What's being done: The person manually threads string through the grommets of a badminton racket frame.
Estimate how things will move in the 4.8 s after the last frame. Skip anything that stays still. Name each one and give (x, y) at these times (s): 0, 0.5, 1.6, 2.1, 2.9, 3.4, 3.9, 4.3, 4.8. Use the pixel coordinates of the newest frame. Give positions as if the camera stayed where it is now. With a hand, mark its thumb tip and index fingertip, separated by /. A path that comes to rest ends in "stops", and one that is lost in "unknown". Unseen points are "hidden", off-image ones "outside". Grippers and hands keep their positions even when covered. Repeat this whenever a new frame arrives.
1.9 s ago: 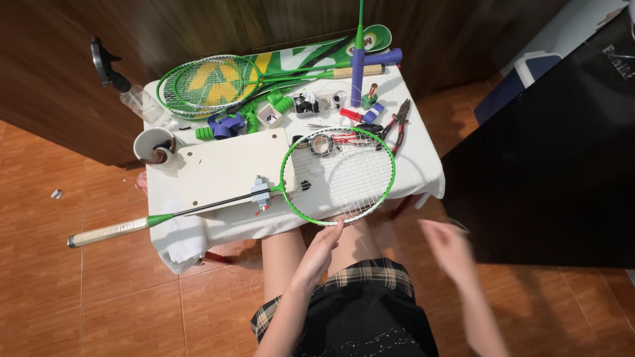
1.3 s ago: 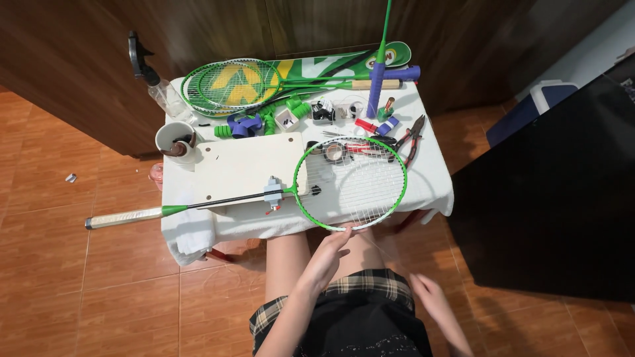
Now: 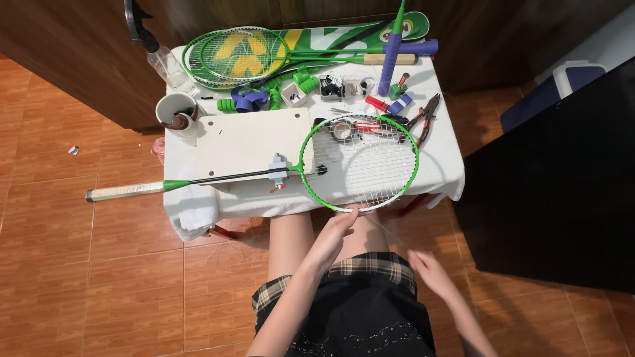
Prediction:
thin white racket string: (387, 233) (406, 238) (402, 255) (373, 216) (401, 252) (376, 216) (400, 243) (412, 257) (375, 212)
left hand: (354, 210)/(370, 211) (355, 211)/(371, 216) (358, 215)/(373, 215) (356, 214)/(370, 212) (359, 213)/(374, 212) (358, 213)/(373, 212) (359, 214)/(375, 214) (363, 213)/(377, 229) (395, 237)/(384, 237)
right hand: (411, 256)/(415, 270) (460, 270)/(461, 260) (462, 325)/(463, 325) (388, 223)/(381, 216) (476, 329)/(477, 338) (390, 221)/(385, 215) (427, 271)/(428, 284) (459, 249)/(466, 240) (381, 119)/(379, 119)

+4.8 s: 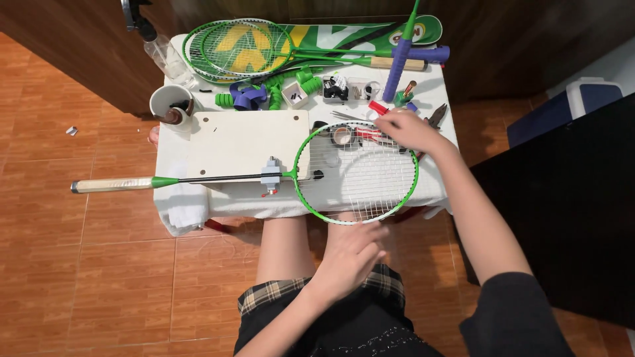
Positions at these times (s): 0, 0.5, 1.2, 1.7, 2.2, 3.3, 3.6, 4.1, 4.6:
thin white racket string: (362, 224) (356, 228) (346, 237) (343, 241) stops
left hand: (381, 252)/(370, 250) (356, 247)/(357, 257) (334, 219)/(328, 230) (333, 217)/(328, 227) (334, 220)/(328, 230) (333, 223)/(326, 234) (333, 223)/(326, 233) (334, 222)/(327, 233) (336, 221)/(332, 235)
right hand: (378, 126)/(376, 125) (362, 121)/(366, 129) (370, 165)/(357, 170) (376, 186)/(359, 187) (373, 177)/(357, 181) (365, 146)/(348, 144) (364, 146)/(349, 146) (375, 142)/(354, 120) (418, 223)/(404, 211)

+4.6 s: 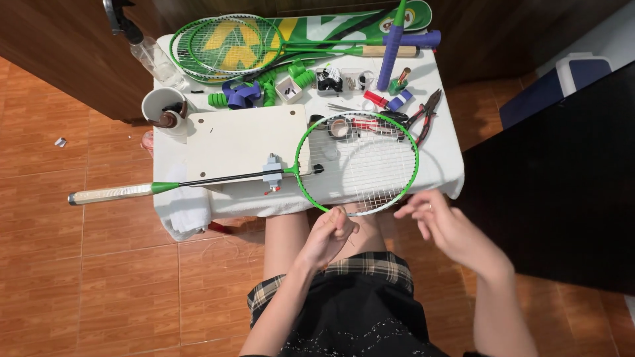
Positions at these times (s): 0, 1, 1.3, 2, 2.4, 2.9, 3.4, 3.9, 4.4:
thin white racket string: (352, 236) (363, 221) (360, 228) (357, 229) (356, 226) (359, 222) (360, 217) stops
left hand: (340, 213)/(337, 227) (355, 288)/(353, 286) (357, 289)/(355, 288) (356, 290)/(355, 288) (351, 278)/(348, 245) (345, 216)/(356, 208) (360, 215)/(357, 207) (359, 213)/(357, 207) (348, 209)/(351, 197)
right hand: (423, 209)/(408, 198) (364, 227)/(373, 233) (363, 228)/(372, 235) (361, 229)/(370, 236) (360, 227)/(369, 233) (359, 225)/(368, 231) (360, 222)/(368, 226) (360, 221)/(369, 225) (360, 217)/(360, 201)

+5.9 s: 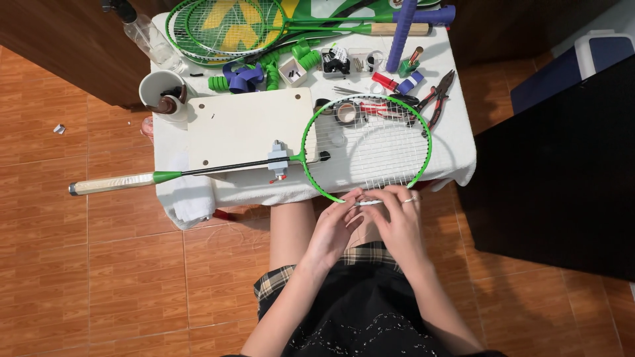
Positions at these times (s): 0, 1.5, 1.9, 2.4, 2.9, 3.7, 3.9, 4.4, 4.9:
thin white racket string: (361, 206) (369, 208) (372, 211) (364, 195) (362, 193) (371, 203) (374, 201) (373, 201) (367, 213)
left hand: (349, 200)/(360, 190) (347, 194)/(353, 183) (335, 192)/(349, 182) (331, 192)/(349, 182) (335, 193)/(350, 183) (342, 188)/(359, 175) (344, 186)/(359, 173) (345, 183)/(360, 173) (338, 182)/(357, 172)
right hand: (367, 210)/(374, 192) (378, 184)/(378, 176) (382, 183)/(381, 175) (362, 188)/(365, 178) (360, 187)/(362, 181) (386, 177)/(389, 172) (398, 177)/(399, 171) (385, 183)/(384, 175) (371, 214)/(373, 212)

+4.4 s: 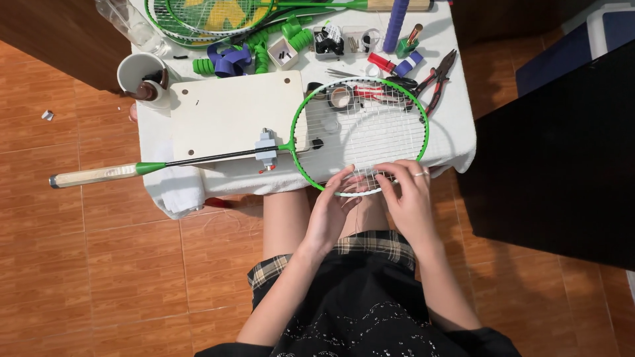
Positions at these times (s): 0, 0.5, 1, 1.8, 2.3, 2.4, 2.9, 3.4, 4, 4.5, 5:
thin white racket string: (365, 198) (360, 210) (368, 231) (361, 207) (361, 212) (361, 213) (362, 207) (362, 202) (364, 205) stops
left hand: (336, 180)/(352, 168) (329, 179)/(348, 168) (326, 179)/(345, 169) (326, 181)/(344, 171) (325, 184)/(342, 172) (326, 184)/(342, 173) (342, 194)/(351, 181) (343, 191)/(350, 176) (342, 187)/(349, 170) (340, 186)/(343, 162) (337, 184)/(342, 160)
right hand: (377, 180)/(376, 172) (364, 211)/(366, 209) (367, 217)/(377, 226) (380, 195)/(360, 182) (378, 195)/(359, 181) (375, 193)/(366, 180) (363, 211)/(369, 208) (365, 205)/(367, 204) (368, 212)/(370, 209) (368, 218)/(371, 218) (365, 219)/(366, 214)

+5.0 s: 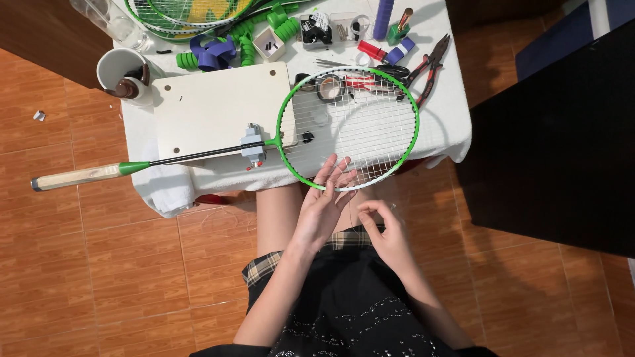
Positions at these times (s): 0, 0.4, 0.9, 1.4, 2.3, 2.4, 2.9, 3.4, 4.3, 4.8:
thin white racket string: (355, 205) (360, 194) (362, 190) (348, 180) (347, 175) (346, 176) (341, 172) (341, 172) (337, 160) (341, 163)
left hand: (329, 181)/(335, 156) (329, 184)/(331, 160) (322, 183)/(328, 161) (308, 178)/(334, 166) (303, 168)/(331, 160) (302, 167)/(331, 160) (303, 170)/(330, 163) (308, 176)/(334, 164) (298, 163)/(332, 157) (294, 162)/(326, 152)
right hand: (360, 215)/(361, 210) (368, 194)/(370, 187) (373, 185)/(376, 178) (350, 173)/(345, 162) (337, 152)/(336, 143) (340, 151)/(345, 131) (340, 169)/(341, 165) (341, 170)/(339, 164) (333, 147)/(333, 147) (337, 151)/(353, 132)

